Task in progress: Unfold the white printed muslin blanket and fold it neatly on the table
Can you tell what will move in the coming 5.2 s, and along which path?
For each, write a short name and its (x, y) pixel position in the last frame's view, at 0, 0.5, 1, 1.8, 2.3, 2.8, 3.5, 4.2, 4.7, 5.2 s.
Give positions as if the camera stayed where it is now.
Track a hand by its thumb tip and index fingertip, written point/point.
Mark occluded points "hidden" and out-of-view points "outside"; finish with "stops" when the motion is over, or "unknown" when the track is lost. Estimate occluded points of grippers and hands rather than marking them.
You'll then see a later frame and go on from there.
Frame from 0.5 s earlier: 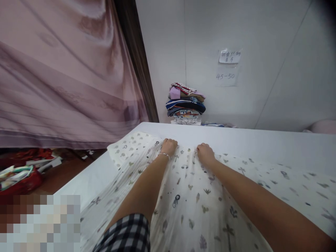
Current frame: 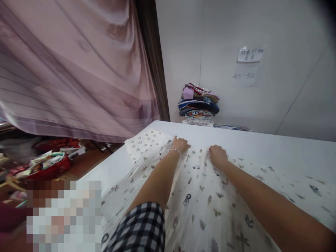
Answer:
white printed muslin blanket: (223, 206) (223, 207) (222, 205) (221, 204) (221, 205) (223, 204) (216, 205) (215, 205) (217, 205) (218, 208)
left hand: (189, 145)/(186, 145) (165, 136)/(160, 138) (164, 138)/(159, 134) (161, 134)/(161, 128) (165, 130)/(163, 136) (160, 127)/(159, 132) (162, 125)/(160, 130) (160, 125)/(158, 130) (161, 128)/(160, 132) (165, 132)/(160, 131)
right hand: (212, 151)/(210, 151) (214, 151)/(211, 151) (214, 151)/(212, 151) (214, 152)/(211, 152) (213, 151)/(211, 152) (212, 150)/(211, 150) (182, 142)/(182, 140) (184, 138)/(184, 139) (184, 157)/(184, 148) (184, 154)/(187, 147)

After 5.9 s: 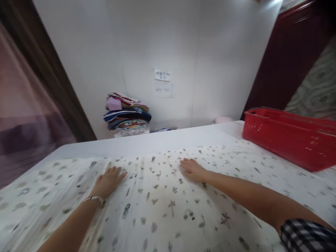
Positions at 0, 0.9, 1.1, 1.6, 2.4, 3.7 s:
white printed muslin blanket: (168, 200) (188, 177) (189, 176) (189, 181) (174, 223) (180, 232)
left hand: (121, 177)/(124, 171) (162, 175)/(164, 164) (162, 174)/(165, 162) (165, 171)/(164, 162) (228, 196)/(231, 201) (247, 213)/(245, 220)
right hand: (184, 172)/(179, 167) (258, 146)/(259, 148) (255, 148)/(260, 148) (256, 147)/(255, 144) (244, 211)/(242, 212) (258, 219)/(245, 211)

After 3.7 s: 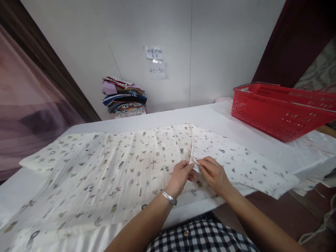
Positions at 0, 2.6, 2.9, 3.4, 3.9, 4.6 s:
white printed muslin blanket: (144, 172) (171, 149) (171, 151) (171, 149) (171, 152) (170, 155)
left hand: (195, 164)/(195, 168) (176, 125)/(176, 125) (176, 126)/(177, 127) (176, 127)/(177, 127) (175, 124)/(174, 126) (172, 127)/(170, 126)

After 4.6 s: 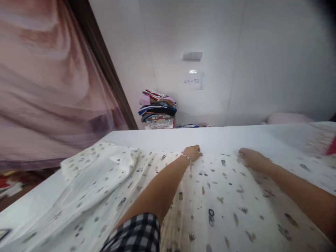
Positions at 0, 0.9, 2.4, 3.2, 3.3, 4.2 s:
white printed muslin blanket: (192, 200) (185, 199) (167, 202) (161, 208) (153, 227) (188, 228)
left hand: (201, 154)/(198, 152) (182, 152)/(180, 153) (116, 158)/(117, 158) (106, 159)/(109, 154) (115, 172)/(119, 166) (125, 198)/(130, 190)
right hand: (241, 153)/(239, 155) (228, 153)/(228, 151) (191, 189)/(188, 173) (181, 187)/(183, 174) (165, 181)/(169, 173) (150, 183)/(144, 188)

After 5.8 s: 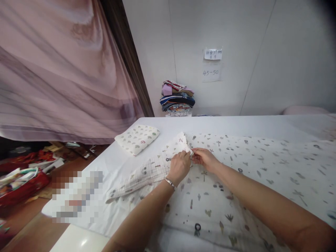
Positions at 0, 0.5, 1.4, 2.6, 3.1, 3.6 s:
white printed muslin blanket: (228, 165) (226, 174) (185, 168) (165, 164) stops
left hand: (189, 158)/(190, 156) (177, 169)/(178, 158) (103, 178)/(108, 180) (94, 190)/(90, 193) (96, 179)/(90, 187) (102, 188)/(107, 182)
right hand: (192, 151)/(191, 151) (189, 142)/(187, 137) (154, 104)/(153, 101) (148, 116)/(147, 113) (149, 119)/(148, 117) (156, 118)/(155, 117)

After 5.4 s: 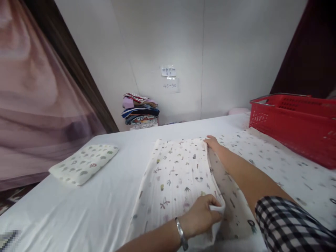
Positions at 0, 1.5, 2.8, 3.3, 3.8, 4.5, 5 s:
white printed muslin blanket: (218, 181) (196, 168) (162, 173) (165, 175) (171, 177) (175, 178) (175, 177)
left hand: (219, 221)/(220, 210) (139, 221)/(143, 212) unknown
right hand: (202, 141)/(203, 136) (152, 153)/(155, 150) (251, 176)/(250, 170) (277, 180)/(276, 180) unknown

